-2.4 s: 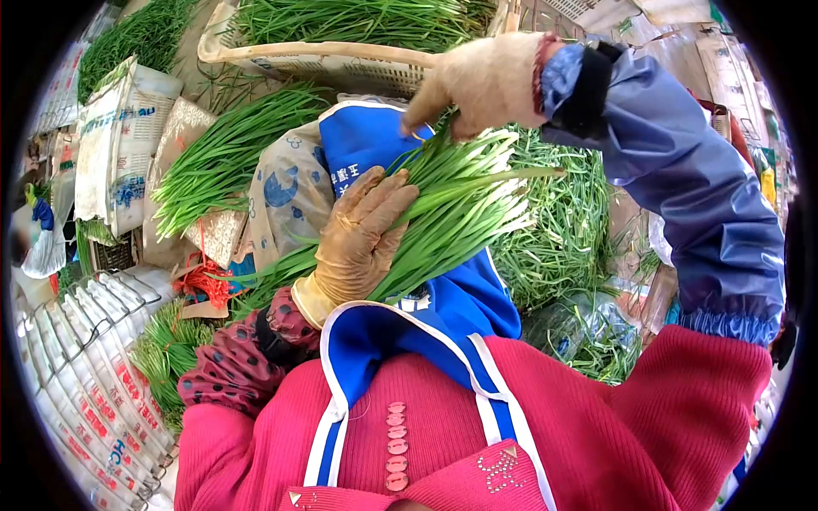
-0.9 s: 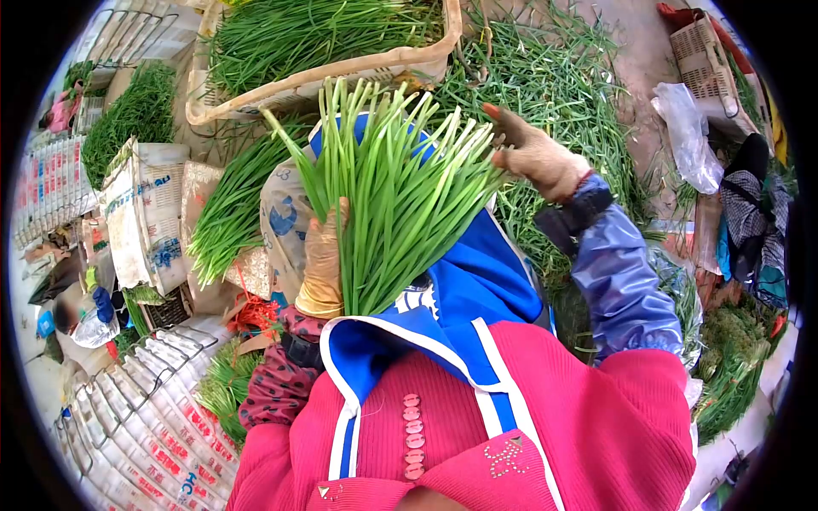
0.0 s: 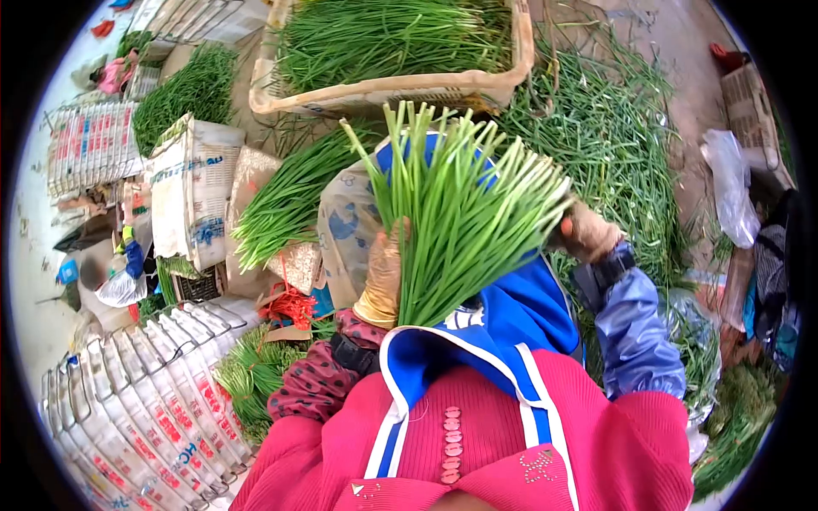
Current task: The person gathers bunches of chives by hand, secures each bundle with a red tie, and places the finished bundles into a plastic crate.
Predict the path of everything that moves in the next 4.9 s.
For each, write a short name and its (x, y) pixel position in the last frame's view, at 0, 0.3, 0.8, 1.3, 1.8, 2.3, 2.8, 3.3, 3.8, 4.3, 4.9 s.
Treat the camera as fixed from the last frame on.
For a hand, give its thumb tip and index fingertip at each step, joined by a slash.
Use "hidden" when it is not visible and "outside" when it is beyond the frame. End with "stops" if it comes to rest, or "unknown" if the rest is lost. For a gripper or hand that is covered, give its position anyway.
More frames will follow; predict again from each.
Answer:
bunch of green chives: (447, 224) (447, 223) (447, 228) (446, 229) (464, 235) (490, 212) (487, 218) (493, 216) (488, 219) (465, 253) outside
left hand: (387, 225)/(412, 213) (385, 222)/(414, 210) (403, 219)/(422, 213) (394, 217)/(422, 213) (432, 233)/(460, 221) (486, 292)/(444, 166) (490, 247)/(479, 168) (500, 249)/(485, 169) (504, 255)/(488, 164) (515, 220)/(495, 145) (296, 153)/(261, 108)
right hand: (554, 228)/(536, 177) (610, 152)/(598, 140) (426, 113)/(434, 100) (580, 232)/(567, 203) (537, 183)/(519, 134) (551, 178)/(517, 103) (522, 104)/(516, 80) (585, 140)/(579, 105) (594, 200)/(554, 136) (494, 127)/(489, 83) unknown

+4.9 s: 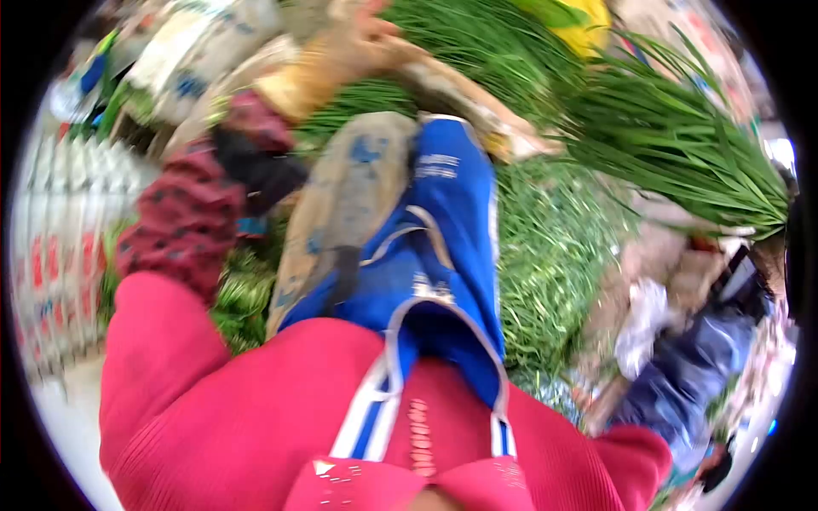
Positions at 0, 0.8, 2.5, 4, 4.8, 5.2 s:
bunch of green chives: (677, 141) (391, 155) (331, 84) outside (245, 105) (245, 109)
left hand: (426, 69)/(422, 16) (304, 64)/outside outside unknown
right hand: (770, 181)/(774, 164) outside (383, 54)/outside unknown

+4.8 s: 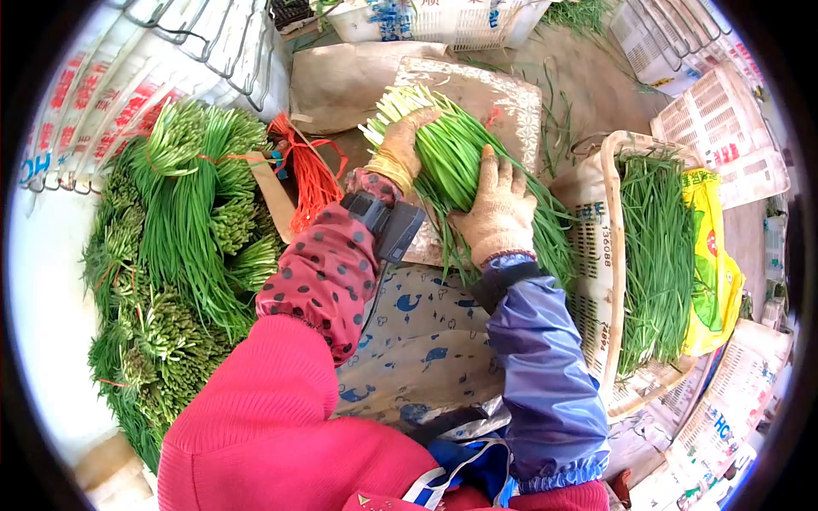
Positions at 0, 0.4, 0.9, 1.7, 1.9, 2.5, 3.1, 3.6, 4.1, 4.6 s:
bunch of green chives: (463, 166) (454, 163) (460, 154) (459, 177) (460, 180) (443, 165) (442, 172) (470, 172) (469, 182) (469, 182)
red plastic tie: (492, 118) (492, 118) (492, 118) (381, 202) (383, 200) (394, 188) (394, 189) (450, 144) (462, 132) (459, 135)
left hand: (432, 110)/(440, 109) (371, 118)/(334, 105) (475, 167)/(477, 141) (464, 161)/(468, 148) (463, 161)/(467, 148) (406, 205)/(405, 192) (358, 192)/(370, 195) (435, 162)/(433, 165) (459, 144)/(449, 152) (458, 146)/(450, 154)
right hand: (460, 216)/(495, 150) (457, 204)/(490, 150) (453, 203)/(485, 154) (484, 111)/(496, 116) (486, 119)/(493, 117) (451, 126)/(462, 124) (452, 127)/(462, 124) (462, 128)/(470, 123) (463, 134)/(469, 128) (459, 141)/(462, 129)

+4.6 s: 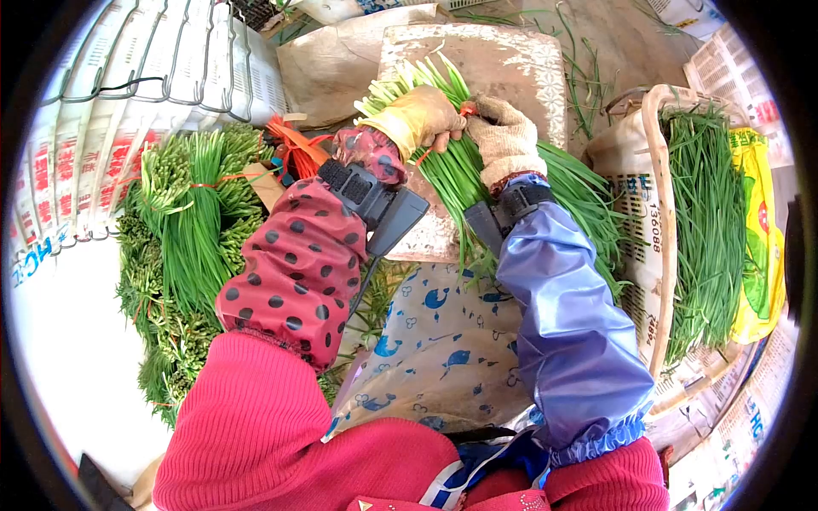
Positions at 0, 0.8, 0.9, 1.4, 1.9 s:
bunch of green chives: (483, 169) (503, 170) (509, 173) (490, 170) (497, 175)
red plastic tie: (463, 111) (453, 121) (425, 144) (456, 109) (452, 118)
left hand: (462, 127)/(454, 139) (464, 128)/(480, 83) (460, 128)/(472, 81) (464, 120)/(462, 110) (448, 122)/(452, 114)
right hand: (464, 119)/(466, 104) (470, 113)/(469, 108) (465, 112)/(458, 107) (502, 66)/(490, 61) (560, 219)/(549, 138)

